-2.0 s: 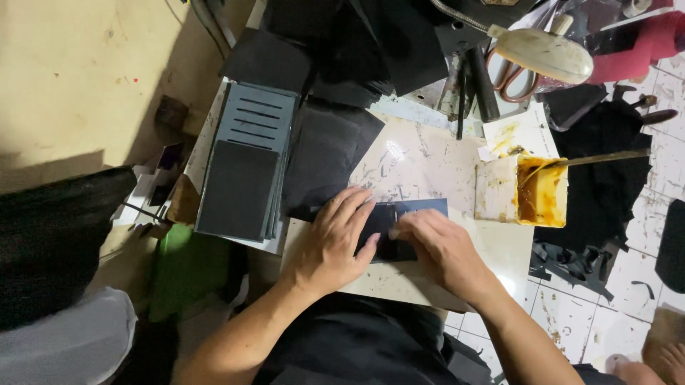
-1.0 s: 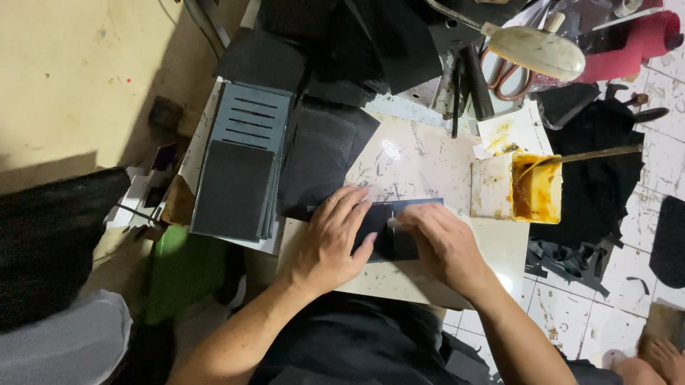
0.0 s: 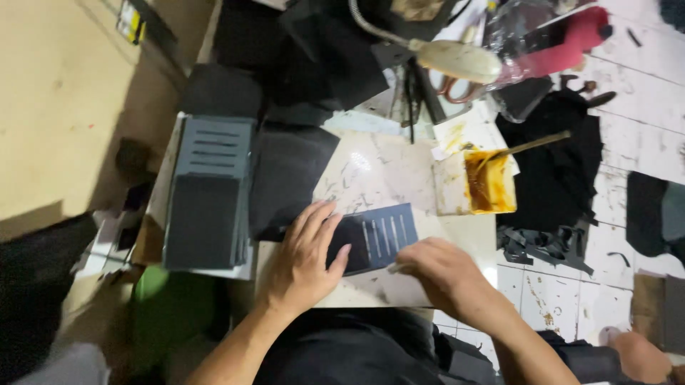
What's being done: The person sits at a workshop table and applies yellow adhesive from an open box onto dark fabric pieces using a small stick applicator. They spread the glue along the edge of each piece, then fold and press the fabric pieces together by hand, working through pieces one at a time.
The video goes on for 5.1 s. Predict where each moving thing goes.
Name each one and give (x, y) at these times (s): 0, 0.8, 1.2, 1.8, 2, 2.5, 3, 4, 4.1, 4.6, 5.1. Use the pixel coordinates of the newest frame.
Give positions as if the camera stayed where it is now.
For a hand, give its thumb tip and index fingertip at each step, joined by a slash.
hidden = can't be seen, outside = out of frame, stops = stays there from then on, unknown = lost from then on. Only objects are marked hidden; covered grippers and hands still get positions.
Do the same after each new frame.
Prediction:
small white glue applicator stick: (397, 266) (506, 195) (469, 295) (366, 212) (367, 233) (365, 218) (368, 265) (368, 270) (370, 252) (367, 221) (370, 272)
right hand: (408, 277)/(395, 261) (516, 189)/(507, 181) (488, 289)/(478, 279) (374, 206)/(371, 203) (376, 228)/(367, 224) (379, 213)/(366, 214) (377, 260)/(367, 258) (378, 264)/(368, 261) (383, 248)/(369, 245) (381, 216)/(370, 215) (382, 288)/(368, 261)

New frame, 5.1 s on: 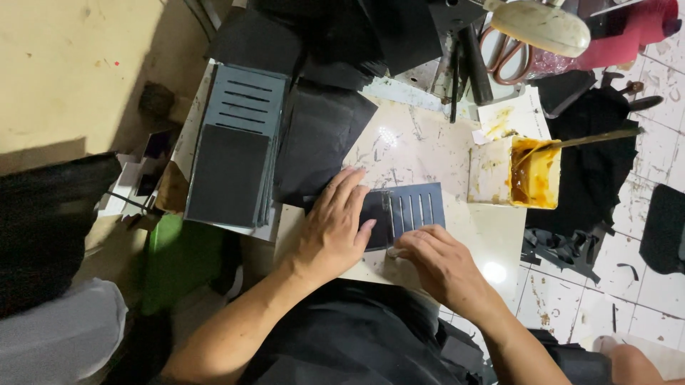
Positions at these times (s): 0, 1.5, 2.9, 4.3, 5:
small white glue applicator stick: (395, 252) (544, 186) (420, 230) (551, 202) (375, 215)
left hand: (370, 221)/(367, 187) (373, 236)/(364, 197) (376, 251)/(370, 181) (407, 277)/(419, 248) (352, 198)/(364, 163)
right hand: (405, 270)/(395, 241) (553, 185)/(550, 175) (428, 228)/(420, 225) (566, 197)/(564, 185) (387, 210)/(380, 207)

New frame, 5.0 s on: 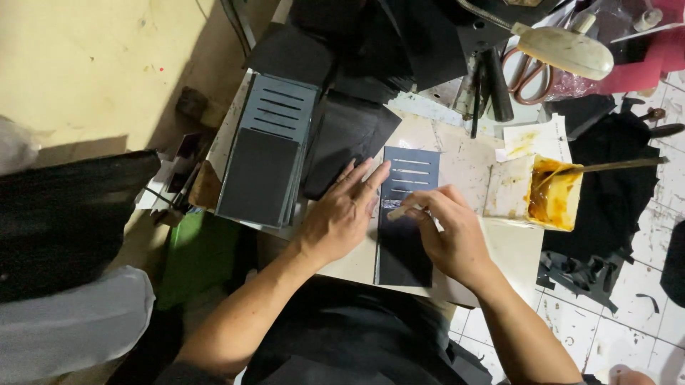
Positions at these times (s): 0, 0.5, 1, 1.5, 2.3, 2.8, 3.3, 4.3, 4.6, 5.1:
small white glue applicator stick: (398, 213) (385, 230) (404, 261) (387, 229) (453, 209) (451, 223) (447, 248) (448, 250) (451, 215) (451, 249)
left hand: (374, 198)/(389, 163) (377, 198)/(389, 159) (378, 201)/(383, 159) (380, 201)/(387, 160) (424, 260)/(437, 231) (423, 256)/(423, 242) (420, 257)/(424, 240) (419, 258)/(424, 237) stops
right hand: (410, 209)/(404, 206) (392, 228)/(387, 224) (418, 268)/(408, 258) (396, 225)/(390, 224) (455, 207)/(451, 206) (454, 229)/(453, 217) (450, 267)/(437, 246) (450, 256)/(442, 241) (450, 220)/(449, 203) (445, 259)/(441, 242)

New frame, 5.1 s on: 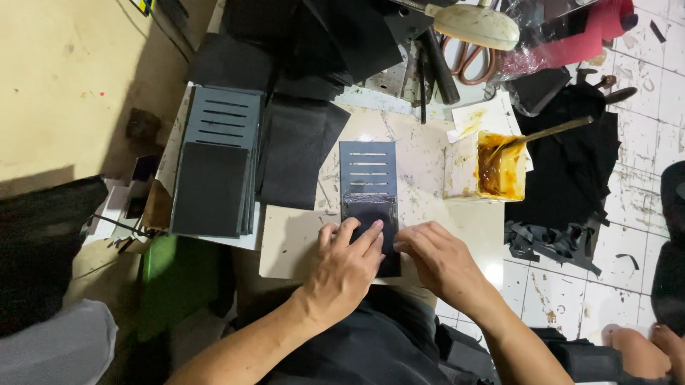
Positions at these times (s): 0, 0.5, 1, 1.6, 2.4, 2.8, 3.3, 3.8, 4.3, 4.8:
small white glue applicator stick: (398, 245) (399, 228) (410, 138) (414, 133) stops
black rectangular fabric piece: (293, 153) (293, 153) (293, 153) (288, 152) (374, 288) (375, 283) (378, 259) stops
left hand: (379, 255)/(381, 233) (379, 252)/(380, 233) (378, 266)/(377, 257) (299, 176)/(291, 158) (349, 311)/(330, 269) (356, 257)/(352, 260) (356, 232)/(344, 246) (355, 231)/(344, 243) (357, 233)/(343, 246) (352, 232)/(337, 244)
right hand: (404, 254)/(396, 238) (407, 234)/(399, 222) (417, 185)/(406, 142) (399, 188)/(392, 163) (368, 288)/(361, 276) (404, 254)/(423, 225) (400, 229)/(422, 203) (399, 227)/(419, 204) (400, 227)/(422, 204) (399, 227)/(427, 195)

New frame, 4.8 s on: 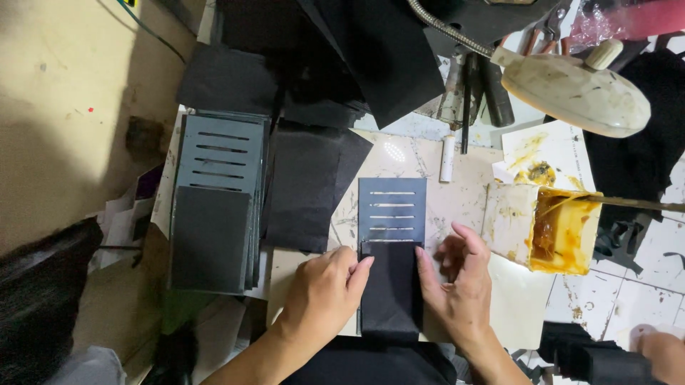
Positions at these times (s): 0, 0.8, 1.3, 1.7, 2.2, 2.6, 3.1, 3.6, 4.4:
small white glue applicator stick: (447, 158) (447, 158) (447, 158) (447, 158) (447, 158) (447, 158) (447, 158) (468, 204) (570, 229)
blue-grey slotted panel with black lining: (391, 241) (391, 241) (391, 241) (391, 241) (391, 241) (391, 241) (389, 249) (357, 302) (373, 287)
black rectangular fabric piece: (390, 290) (398, 295) (398, 292) (399, 295) (399, 303) (392, 312) (385, 296) (318, 343) (329, 300)
left hand: (366, 263)/(348, 279) (386, 286)/(391, 263) (350, 257)/(374, 245) (415, 315)/(417, 266) outside (343, 309)/(340, 273) (398, 272)/(370, 220) (333, 310)/(359, 272) (369, 286)/(386, 241)
right hand: (421, 255)/(458, 223) (401, 244)/(441, 198) (371, 263)/(417, 199) (418, 239)/(441, 182) (366, 193)/(379, 143) (439, 212)/(452, 157) (431, 251)/(433, 213) (446, 208)/(458, 190) (559, 226)/(558, 216)

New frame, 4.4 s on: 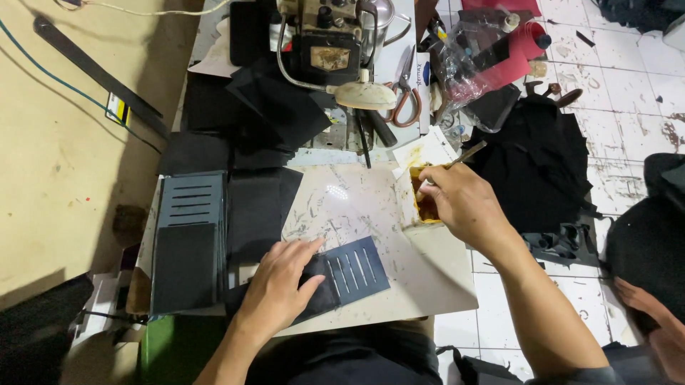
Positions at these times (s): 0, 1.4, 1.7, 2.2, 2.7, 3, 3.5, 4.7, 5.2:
small white glue applicator stick: (425, 186) (325, 246) (326, 252) (332, 261) (331, 270) (328, 267) (327, 268) (325, 268) (328, 286)
left hand: (318, 280)/(321, 240) (323, 284)/(313, 250) stops
right hand: (427, 190)/(425, 184) (335, 243)/(327, 236) (339, 249)/(329, 243) (348, 257)/(337, 251) (344, 266)/(335, 259) (337, 262)/(331, 255) (343, 264)/(331, 259) (339, 265)/(328, 260) (341, 281)/(330, 277)

